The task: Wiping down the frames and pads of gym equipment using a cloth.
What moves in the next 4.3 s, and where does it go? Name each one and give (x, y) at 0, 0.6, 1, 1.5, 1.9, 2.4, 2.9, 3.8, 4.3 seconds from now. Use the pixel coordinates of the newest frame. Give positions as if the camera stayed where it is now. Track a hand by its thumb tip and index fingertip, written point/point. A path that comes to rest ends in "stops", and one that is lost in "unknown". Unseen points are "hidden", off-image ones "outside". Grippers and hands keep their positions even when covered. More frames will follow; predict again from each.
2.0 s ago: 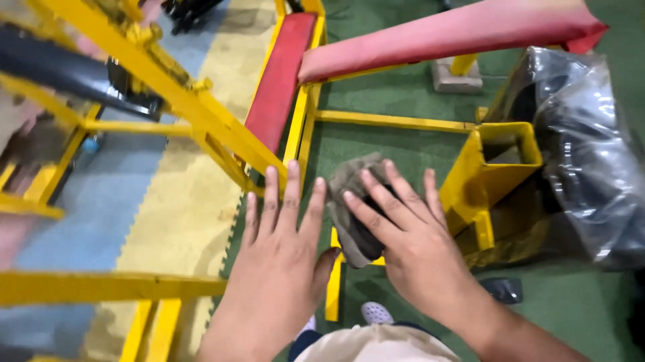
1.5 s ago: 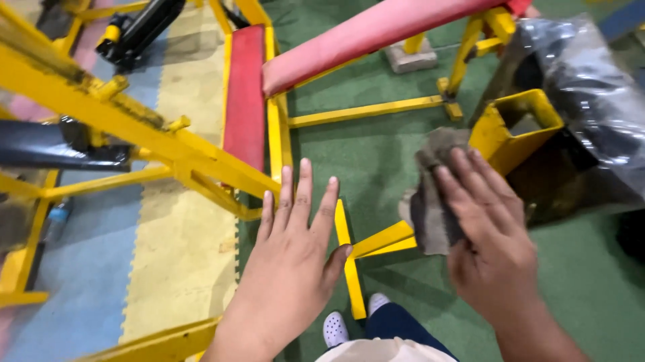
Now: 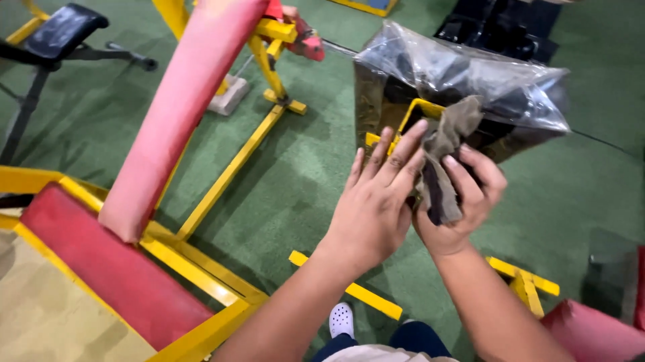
grey and black cloth: (445, 163) (442, 158) (440, 168) (449, 176) (446, 171) (437, 168) (456, 133) (428, 174) (441, 148)
left hand: (411, 201)/(423, 145) (418, 197)/(425, 132) (411, 191)/(426, 135) (414, 182)/(438, 140) (407, 183)/(436, 134) (393, 195)/(438, 132) (386, 186)/(421, 120) (380, 160)/(412, 126) (382, 157)/(404, 129)
right hand: (427, 175)/(449, 162) (423, 176)/(446, 155) (420, 178)/(445, 158) (423, 180)/(456, 158) (416, 195)/(452, 158) (415, 187)/(438, 162) (431, 155)/(455, 127) (417, 182)/(422, 171) (423, 168)/(440, 144)

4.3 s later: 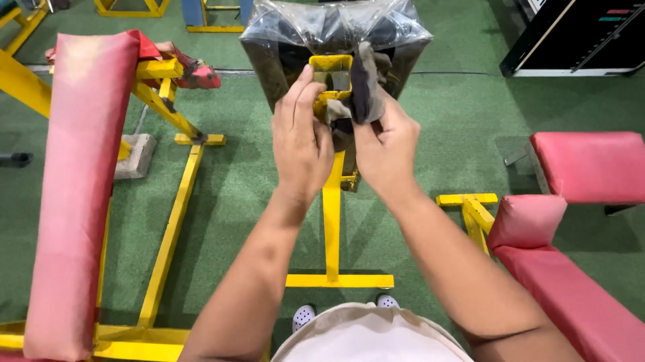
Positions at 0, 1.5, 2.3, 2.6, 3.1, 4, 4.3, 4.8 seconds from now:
grey and black cloth: (361, 90) (338, 151) (339, 147) (342, 108) (353, 91) (341, 143) (350, 97) (352, 123)
left hand: (316, 121)/(323, 85) (308, 129)/(323, 80) (287, 93)/(318, 87) (291, 99)/(315, 90) (296, 99)/(311, 87) (288, 95)/(308, 72) stops
right hand: (355, 115)/(359, 88) (333, 171)/(331, 141) (331, 159)/(314, 145) (312, 128)/(298, 114) (330, 114)/(315, 103) (324, 152)/(312, 148) (317, 124)/(311, 120) (336, 137)/(321, 130)

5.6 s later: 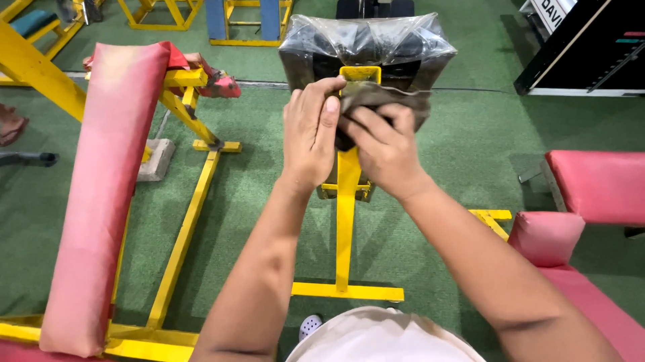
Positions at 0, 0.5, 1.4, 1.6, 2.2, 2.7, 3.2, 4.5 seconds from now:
grey and black cloth: (381, 109) (375, 131) (363, 151) (353, 154) (289, 109) (324, 93) (328, 119) (335, 101)
left hand: (333, 101)/(347, 82) (338, 102)/(345, 81) (335, 112)/(336, 85) (334, 132)/(331, 116) (296, 121)/(282, 121) (337, 108)/(335, 88) (337, 132)/(337, 114) (341, 120)/(337, 88)
right hand: (356, 132)/(343, 126) (385, 146)/(377, 124) (376, 158)/(387, 127) (381, 158)/(385, 135) (380, 79)/(362, 75) (367, 93)/(369, 79) stops

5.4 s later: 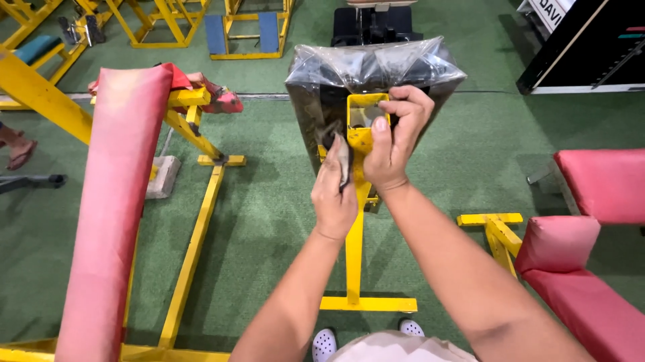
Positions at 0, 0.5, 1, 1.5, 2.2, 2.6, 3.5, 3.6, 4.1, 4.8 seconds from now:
grey and black cloth: (336, 153) (363, 164) (369, 116) (370, 140) (375, 150) (381, 188) (395, 152) (413, 124) (399, 152) (388, 182)
left hand: (344, 166)/(343, 142) (374, 178)/(373, 149) (332, 144)/(341, 117) (349, 157)/(342, 142) (356, 181)/(351, 167) (369, 192)/(366, 176) (371, 183)/(368, 171) (370, 182)/(367, 171) (372, 184)/(369, 167) (350, 186)/(351, 166)
right hand: (380, 119)/(380, 108) (406, 150)/(396, 128) (382, 106)/(396, 80) (369, 146)/(385, 121) (383, 141)/(402, 113) (379, 174)/(388, 159) (403, 141)/(396, 128) (411, 127)/(406, 109) (406, 147)/(401, 141) (383, 180)/(392, 175)

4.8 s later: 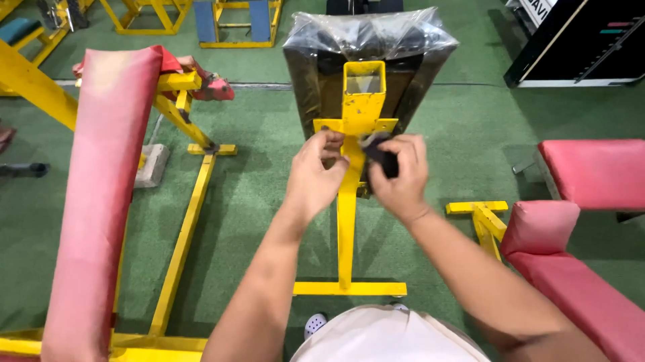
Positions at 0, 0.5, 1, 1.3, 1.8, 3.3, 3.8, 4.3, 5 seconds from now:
grey and black cloth: (379, 156) (314, 134) (324, 104) (312, 106) (307, 148) (341, 181) (337, 169) (376, 192) (354, 194)
left hand: (343, 159)/(343, 140) (320, 148)/(299, 114) (332, 123)/(335, 97) (321, 116)/(323, 87) (316, 143)/(322, 125) (336, 172)/(328, 157) (333, 168)/(327, 151) (338, 195)/(344, 177) (331, 201)/(334, 174)
right hand: (374, 154)/(382, 148) (310, 132)/(330, 135) (344, 113)/(353, 95) (361, 133)/(352, 91) (358, 138)/(345, 95) (357, 131)/(354, 90) (344, 198)/(351, 173) (385, 194)/(399, 182) (346, 202)/(366, 182)

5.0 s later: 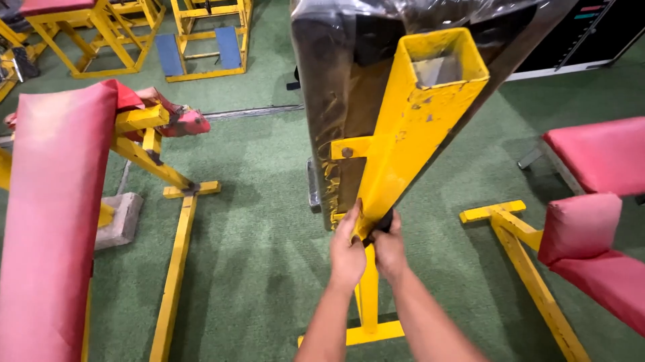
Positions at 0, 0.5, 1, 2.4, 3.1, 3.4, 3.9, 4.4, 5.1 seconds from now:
grey and black cloth: (381, 223) (379, 205) (367, 225) (372, 217) (373, 258) (392, 291) outside outside outside
left hand: (358, 239)/(359, 205) (329, 245)/(329, 216) (342, 255)/(347, 227) (361, 263)/(354, 222) (357, 299)/(350, 257) (351, 324)/(334, 279) outside/(379, 350) outside outside
right hand: (373, 235)/(392, 207) (363, 222)/(383, 210) (361, 226)/(366, 222) (358, 223)/(373, 213) (366, 267)/(378, 252) (399, 309)/(400, 284) outside/(462, 360) outside outside

